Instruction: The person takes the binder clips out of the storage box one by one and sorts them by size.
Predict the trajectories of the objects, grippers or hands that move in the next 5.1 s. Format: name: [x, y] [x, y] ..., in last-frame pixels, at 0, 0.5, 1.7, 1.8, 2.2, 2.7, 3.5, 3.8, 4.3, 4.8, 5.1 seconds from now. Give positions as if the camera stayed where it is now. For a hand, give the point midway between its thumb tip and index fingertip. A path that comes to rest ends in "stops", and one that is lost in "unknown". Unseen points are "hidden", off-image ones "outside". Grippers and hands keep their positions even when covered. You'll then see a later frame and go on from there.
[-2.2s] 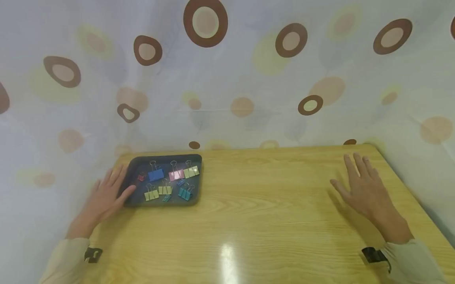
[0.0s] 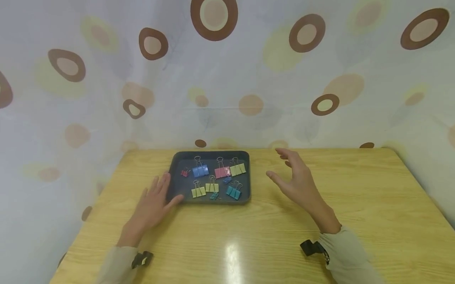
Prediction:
dark gray storage tray: [201, 179] [210, 179] stops
large yellow binder clip: [229, 170] [237, 170] [236, 173] [236, 174] [234, 177] [235, 174] [256, 161] [269, 157] [273, 160] [272, 164] [272, 163]
large blue binder clip: [193, 172] [200, 171] stops
medium yellow binder clip: [204, 188] [212, 188] stops
right hand: [275, 161] [246, 163] [241, 172] [240, 173] [240, 175] [240, 172] [262, 158] [275, 153] [280, 156] stops

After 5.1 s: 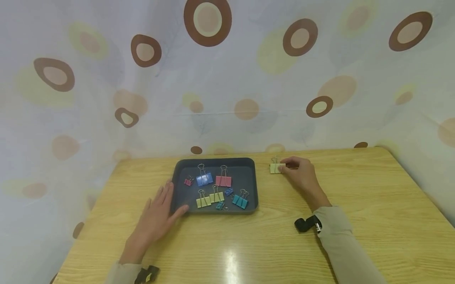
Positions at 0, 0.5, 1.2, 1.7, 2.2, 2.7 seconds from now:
right hand: [283, 164] [285, 159] [271, 158] [250, 167] [237, 171] [231, 174]

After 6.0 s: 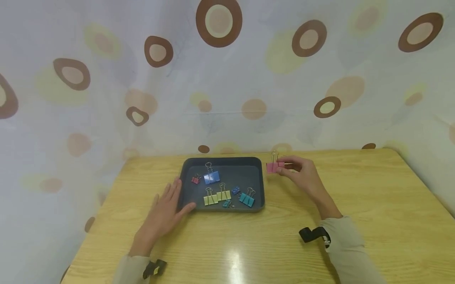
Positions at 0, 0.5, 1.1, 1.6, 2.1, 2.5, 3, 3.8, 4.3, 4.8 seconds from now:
large pink binder clip: [275, 168] [292, 162] [306, 162] [311, 165] stops
right hand: [280, 164] [296, 160] [311, 160] [316, 162] [315, 163] [315, 164] [315, 164] [316, 154] [293, 154] [268, 165]

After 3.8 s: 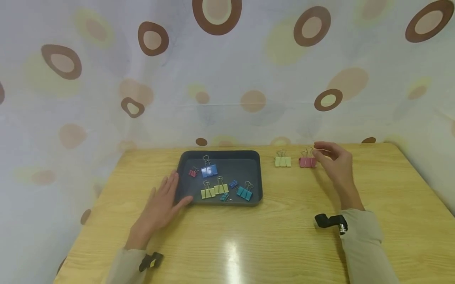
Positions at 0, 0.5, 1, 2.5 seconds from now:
right hand: [316, 149] [292, 149] [266, 159] [219, 165]

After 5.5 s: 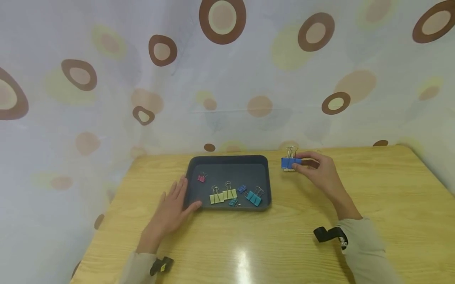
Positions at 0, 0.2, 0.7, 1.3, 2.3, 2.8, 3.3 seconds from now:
large blue binder clip: [291, 163] [300, 160] [328, 157] [345, 162] [345, 166] stops
right hand: [296, 161] [305, 159] [333, 156] [348, 159] [349, 162] [350, 160] [350, 155]

